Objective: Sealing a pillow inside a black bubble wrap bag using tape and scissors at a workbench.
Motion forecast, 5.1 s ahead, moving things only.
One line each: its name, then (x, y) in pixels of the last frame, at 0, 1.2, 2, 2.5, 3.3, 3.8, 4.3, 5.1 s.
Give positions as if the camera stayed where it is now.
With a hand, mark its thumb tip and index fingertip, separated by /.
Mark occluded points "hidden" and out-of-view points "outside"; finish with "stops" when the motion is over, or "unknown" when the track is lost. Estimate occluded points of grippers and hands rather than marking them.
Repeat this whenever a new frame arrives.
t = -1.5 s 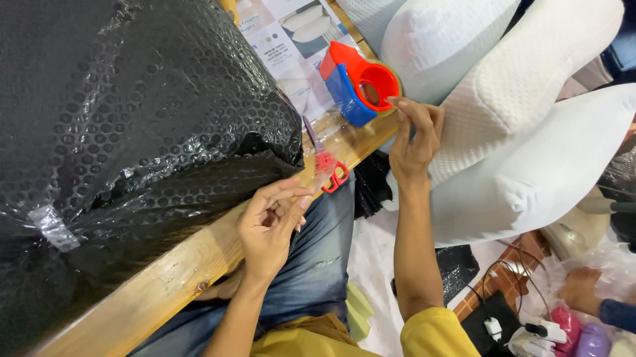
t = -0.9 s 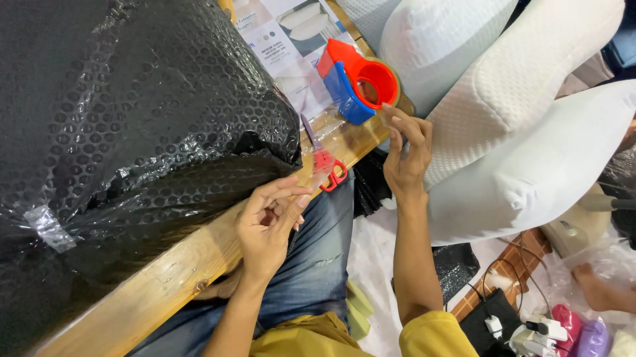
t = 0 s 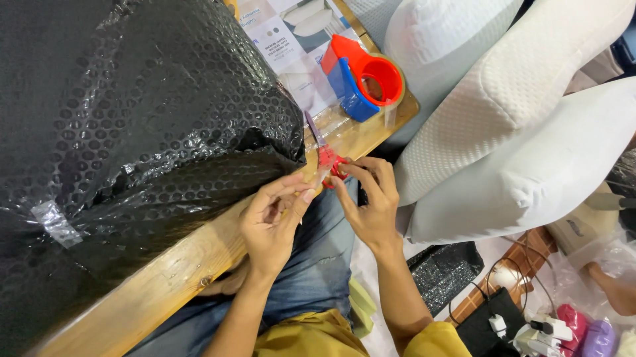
red-handled scissors: (327, 158) (351, 221) (338, 226) (333, 217) (333, 206) stops
long clear tape strip: (324, 171) (324, 173) (327, 164) (319, 163) (323, 157) stops
left hand: (311, 193)/(299, 173) (312, 189)/(315, 183) (316, 186)/(315, 175) (309, 186)/(309, 174) (316, 189)/(314, 176) (316, 189)/(314, 172) stops
right hand: (335, 175)/(342, 166) (340, 234)/(348, 232) (339, 254)/(331, 242) (339, 246)/(325, 227) (340, 236)/(327, 220) (338, 233)/(327, 218) (334, 229)/(331, 221) (345, 237)/(328, 221)

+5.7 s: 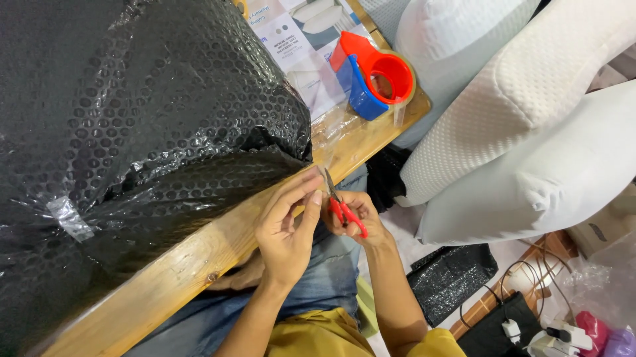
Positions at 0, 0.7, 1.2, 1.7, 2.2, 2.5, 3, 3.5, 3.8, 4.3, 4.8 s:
red-handled scissors: (340, 206) (338, 202) (336, 202) (335, 203) (337, 205) (342, 203) (368, 210) (358, 178) (333, 164) stops
long clear tape strip: (329, 156) (328, 155) (327, 153) (326, 153) (328, 154) (331, 154) (329, 155) (320, 152) (320, 148) (327, 146) (331, 141)
left hand: (324, 194)/(322, 177) (324, 193)/(323, 177) (317, 193)/(318, 178) (318, 196)/(319, 181) (319, 197)/(320, 182) (324, 202)/(326, 189) (315, 200)/(320, 193) (309, 195)/(312, 187) (311, 195)/(315, 186) (313, 197)/(316, 188) (315, 200)/(320, 193)
right hand: (348, 232)/(333, 222) (340, 227)/(338, 222) (338, 225)/(339, 221) (342, 226)/(340, 223) (352, 231)/(340, 227) (361, 234)/(337, 226) (385, 242)/(353, 228) (357, 194)/(374, 209) (330, 190)/(341, 187) (325, 201)/(330, 178) (320, 195)/(325, 188)

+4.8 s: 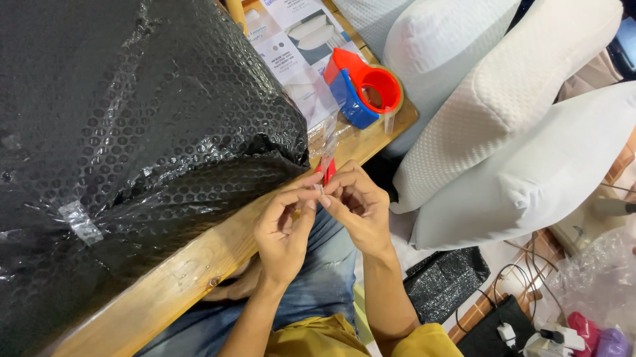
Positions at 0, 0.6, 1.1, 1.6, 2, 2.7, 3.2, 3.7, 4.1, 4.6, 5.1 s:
small clear tape piece: (322, 192) (404, 137) (404, 104) (403, 105) (401, 104) (401, 102) (399, 111) (394, 111) (399, 109) (394, 113) (391, 111)
left hand: (316, 199)/(321, 192) (321, 203)/(310, 207) stops
right hand: (320, 195)/(324, 188) (413, 141)/(412, 134) (415, 109)/(407, 105) (416, 109)/(405, 104) (413, 111)/(401, 105) (410, 124)/(399, 97) (399, 110)/(401, 117) (396, 112)/(397, 116) (407, 110)/(402, 115) (387, 110)/(391, 120) (383, 106)/(391, 120)

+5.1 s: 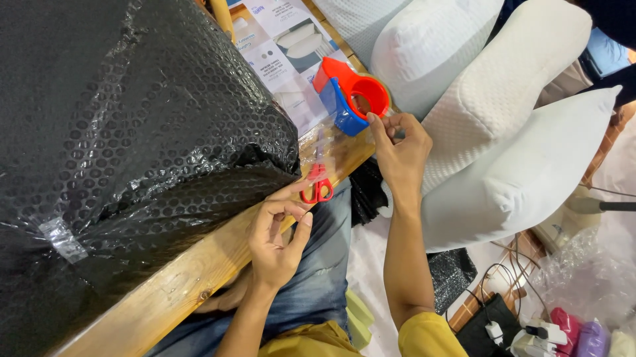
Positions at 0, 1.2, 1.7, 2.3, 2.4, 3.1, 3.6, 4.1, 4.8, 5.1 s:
small clear tape piece: (379, 118) (389, 110) (396, 117) (397, 118) (398, 118) (400, 118) (386, 116) (385, 117) (388, 116) (389, 125)
right hand: (371, 113)/(379, 127) (383, 103)/(398, 122) (393, 121)/(394, 108) (399, 119)/(395, 118) (398, 117)/(395, 118) (396, 114)/(395, 113) (394, 123)/(386, 119) (391, 126)/(383, 117) (399, 134)/(386, 110) (400, 144)/(394, 119)

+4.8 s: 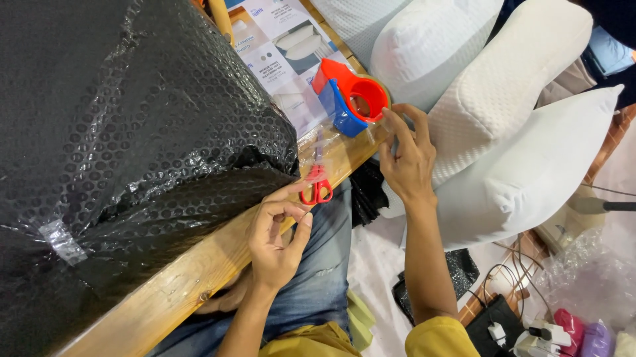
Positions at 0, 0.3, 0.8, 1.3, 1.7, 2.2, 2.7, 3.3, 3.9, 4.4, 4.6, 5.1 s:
red-handled scissors: (318, 178) (318, 178) (318, 178) (318, 178) (318, 178) (318, 178) (318, 173) (347, 191) (342, 211) (341, 203) stops
long clear tape strip: (320, 155) (318, 155) (318, 158) (320, 159) (323, 158) (323, 159) (309, 172) (305, 172) (313, 170) (319, 167) stops
left hand: (311, 212)/(305, 213) (310, 210)/(303, 213) (308, 207)/(305, 212) (308, 203)/(305, 195) (321, 193)/(325, 179) (318, 192)/(319, 187) (304, 192)/(304, 186) (303, 192)/(299, 180) (310, 190)/(307, 178) stops
right hand: (397, 136)/(384, 112) (398, 146)/(392, 121) (321, 184)/(323, 166) (329, 181)/(327, 181) (330, 182)/(324, 181) (331, 180)/(323, 180) (313, 193)/(323, 195) (351, 206)/(355, 206) (356, 233)/(342, 216) (351, 219)/(339, 207) (347, 221)/(336, 210) (344, 221)/(337, 211)

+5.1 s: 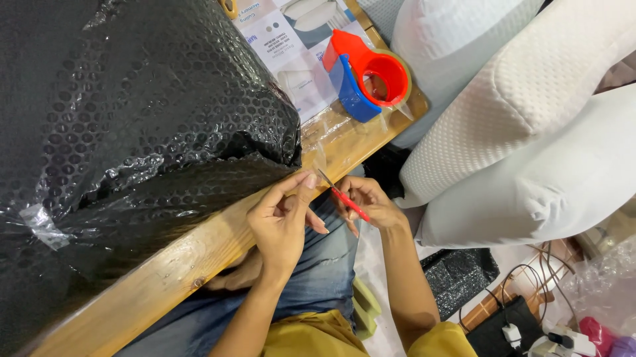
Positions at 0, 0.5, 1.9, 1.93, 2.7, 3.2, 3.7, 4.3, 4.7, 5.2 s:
red-handled scissors: (343, 196) (342, 195) (343, 199) (343, 199) (342, 199) (342, 197) (344, 208) (343, 188) (335, 190) (303, 180)
long clear tape strip: (319, 159) (319, 158) (321, 160) (321, 160) (319, 162) (319, 162) (311, 179) (304, 209) (284, 217) (278, 214)
left hand: (312, 183)/(310, 169) (310, 182)/(309, 167) (315, 185)/(313, 171) (315, 185)/(313, 170) (314, 187)/(313, 174) (314, 187)/(313, 174) (304, 192)/(307, 188) (302, 217)/(296, 208) (277, 224)/(272, 218) (274, 220)/(270, 216)
right hand: (349, 216)/(343, 204) (343, 213)/(347, 207) (356, 223)/(345, 206) (356, 223)/(345, 206) (353, 221)/(347, 208) (344, 215)/(351, 209) (347, 234)/(351, 213) (349, 202)/(372, 211) (338, 205)/(354, 217) (305, 204)/(320, 200)

